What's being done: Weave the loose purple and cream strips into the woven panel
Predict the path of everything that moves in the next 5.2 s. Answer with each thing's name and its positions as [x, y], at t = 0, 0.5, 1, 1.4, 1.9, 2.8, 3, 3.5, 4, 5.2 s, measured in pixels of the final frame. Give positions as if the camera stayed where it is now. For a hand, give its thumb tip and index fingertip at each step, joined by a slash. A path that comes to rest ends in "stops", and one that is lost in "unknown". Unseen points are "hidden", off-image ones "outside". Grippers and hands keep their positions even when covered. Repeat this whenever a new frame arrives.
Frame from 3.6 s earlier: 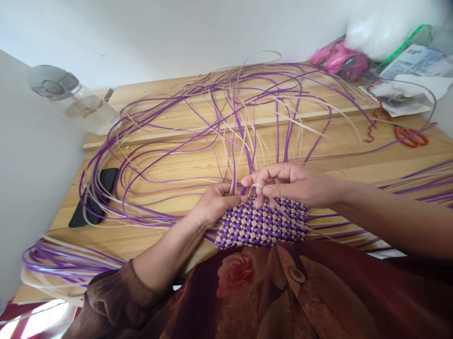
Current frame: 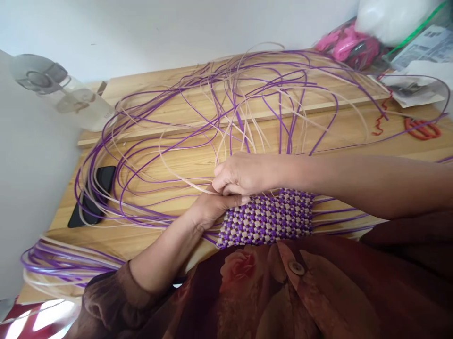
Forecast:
long cream strip: [211, 192] [206, 185] [207, 186] [204, 185] [203, 185] [209, 184] [211, 181] [209, 181] [209, 186] hidden
purple strip: [247, 175] [247, 188] [248, 192] [246, 196] [247, 198] [246, 217] [247, 213] [248, 173] [257, 150] [240, 150]
left hand: [250, 199]/[246, 187] [246, 198]/[246, 197] [246, 199]/[247, 199] [245, 199]/[242, 201] [244, 197]/[240, 203] [249, 201]/[244, 203] [249, 200]/[245, 206] [247, 197]/[244, 200] [249, 197]/[244, 200] [248, 205]/[238, 199]
right hand: [226, 191]/[232, 197] [251, 208]/[251, 206] [242, 211]/[246, 205] [253, 207]/[257, 210] [251, 210]/[257, 216] [250, 230]/[257, 235] [250, 227]/[254, 230] [249, 177]/[251, 181] [256, 135]/[264, 142] unknown

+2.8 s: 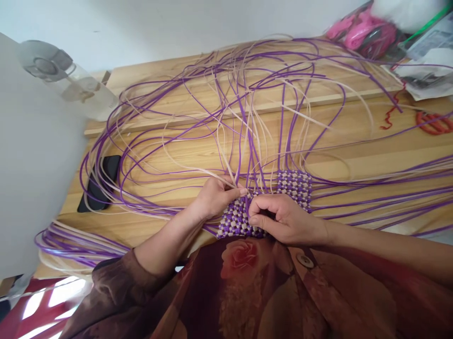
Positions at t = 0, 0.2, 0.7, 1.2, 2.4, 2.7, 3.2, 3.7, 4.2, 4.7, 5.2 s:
purple strip: [247, 205] [248, 202] [250, 164] [259, 142] [243, 141] [243, 141] hidden hidden hidden hidden hidden
cream strip: hidden hidden hidden hidden [236, 160] [236, 160] [239, 159] [249, 176] [252, 188] [245, 203] [244, 213]
left hand: [250, 191]/[245, 194] [251, 190]/[246, 197] [249, 187]/[245, 190] [251, 187]/[245, 190] [249, 195]/[239, 190] [249, 195]/[238, 189] [250, 194]/[239, 186] [244, 198]/[237, 198] [247, 195]/[249, 193] [251, 194]/[248, 193] [250, 194]/[244, 195]
right hand: [251, 219]/[257, 224] [251, 216]/[255, 219] [251, 167]/[253, 172] [259, 127]/[267, 134] unknown

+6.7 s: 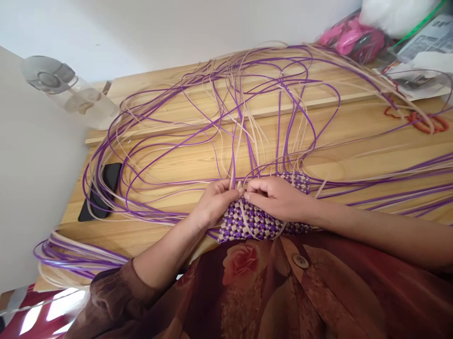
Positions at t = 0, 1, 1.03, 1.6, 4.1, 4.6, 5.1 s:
long cream strip: [320, 189] [260, 187] [260, 186] [272, 192] hidden hidden hidden
cream strip: [246, 222] [250, 190] [268, 187] [259, 168] hidden hidden hidden
right hand: [248, 195]/[257, 202] [248, 197]/[243, 196] [247, 193]/[245, 192] [261, 164]/[255, 165] unknown

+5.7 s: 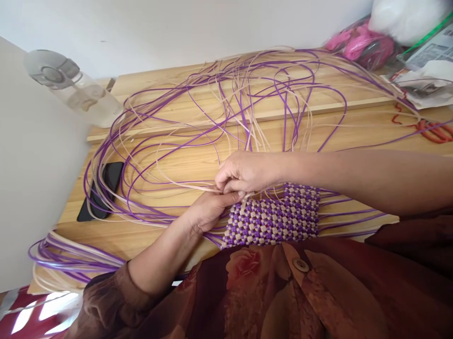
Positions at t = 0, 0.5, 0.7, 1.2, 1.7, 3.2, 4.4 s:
purple and cream woven panel: [273, 218] [267, 222] [268, 222] [266, 222] [266, 222] [271, 219] [267, 226]
cream strip: hidden [244, 197] [245, 195] [245, 203] [246, 212] [255, 148] hidden
purple strip: [237, 168] [237, 168] [237, 168] [237, 168] [237, 168] [237, 168] [233, 188]
left hand: [248, 195]/[247, 188] [245, 199]/[240, 200] [247, 201]/[241, 201] [246, 197]/[239, 203] [247, 198]/[245, 203] [244, 213]/[242, 204] [244, 210]/[235, 201]
right hand: [228, 189]/[230, 195] [251, 216]/[244, 211] [244, 213]/[239, 206] [252, 216]/[255, 217] [253, 227]/[255, 225] [258, 143]/[275, 153] [242, 179]/[235, 179]

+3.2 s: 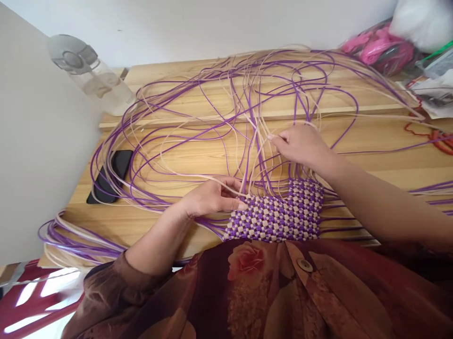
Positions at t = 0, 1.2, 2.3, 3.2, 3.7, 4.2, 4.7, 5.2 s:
long cream strip: [212, 179] hidden hidden hidden [259, 189] [259, 182] [301, 146] [298, 139]
purple strip: [247, 168] [242, 181] [247, 180] [245, 217] [245, 222] [244, 219] [243, 218] [241, 216]
left hand: [250, 208]/[248, 200] [250, 204]/[241, 196] [251, 202]/[244, 202] [255, 201]/[246, 199] [256, 200]/[244, 200] [255, 200]/[245, 198] [254, 201]/[243, 194] [253, 193]/[240, 198]
right hand: [268, 141]/[283, 152] [250, 175]/[243, 174] [263, 177]/[251, 176] [253, 180]/[238, 184] [257, 181]/[254, 191] [256, 177]/[253, 181] [254, 192]/[260, 200] [259, 196]/[271, 203]

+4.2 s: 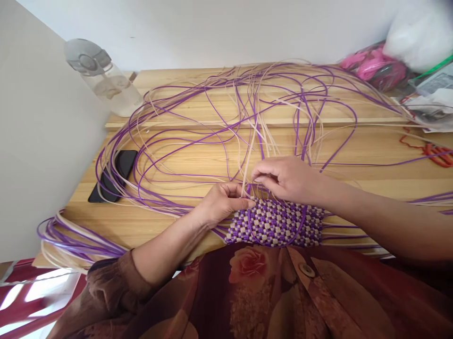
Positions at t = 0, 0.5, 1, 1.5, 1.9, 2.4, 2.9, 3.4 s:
long cream strip: [263, 186] [305, 152] [302, 146] [309, 151] [303, 149] [304, 148] [282, 195] [303, 143]
purple strip: [250, 221] [248, 220] [246, 220] [245, 213] [286, 191] [296, 180] [294, 166] hidden
left hand: [260, 203]/[249, 202] [258, 204]/[247, 197] [257, 197]/[244, 201] [258, 201]/[246, 202] [254, 196]/[244, 202] [254, 195]/[246, 201] [256, 203]/[246, 202] [256, 202]/[246, 200]
right hand: [260, 181]/[257, 185] [258, 196]/[263, 204] [263, 200]/[275, 207] [257, 227]/[251, 232] [252, 194]/[255, 196] [255, 188]/[254, 190] [283, 159]/[279, 160] [268, 207]/[265, 214]

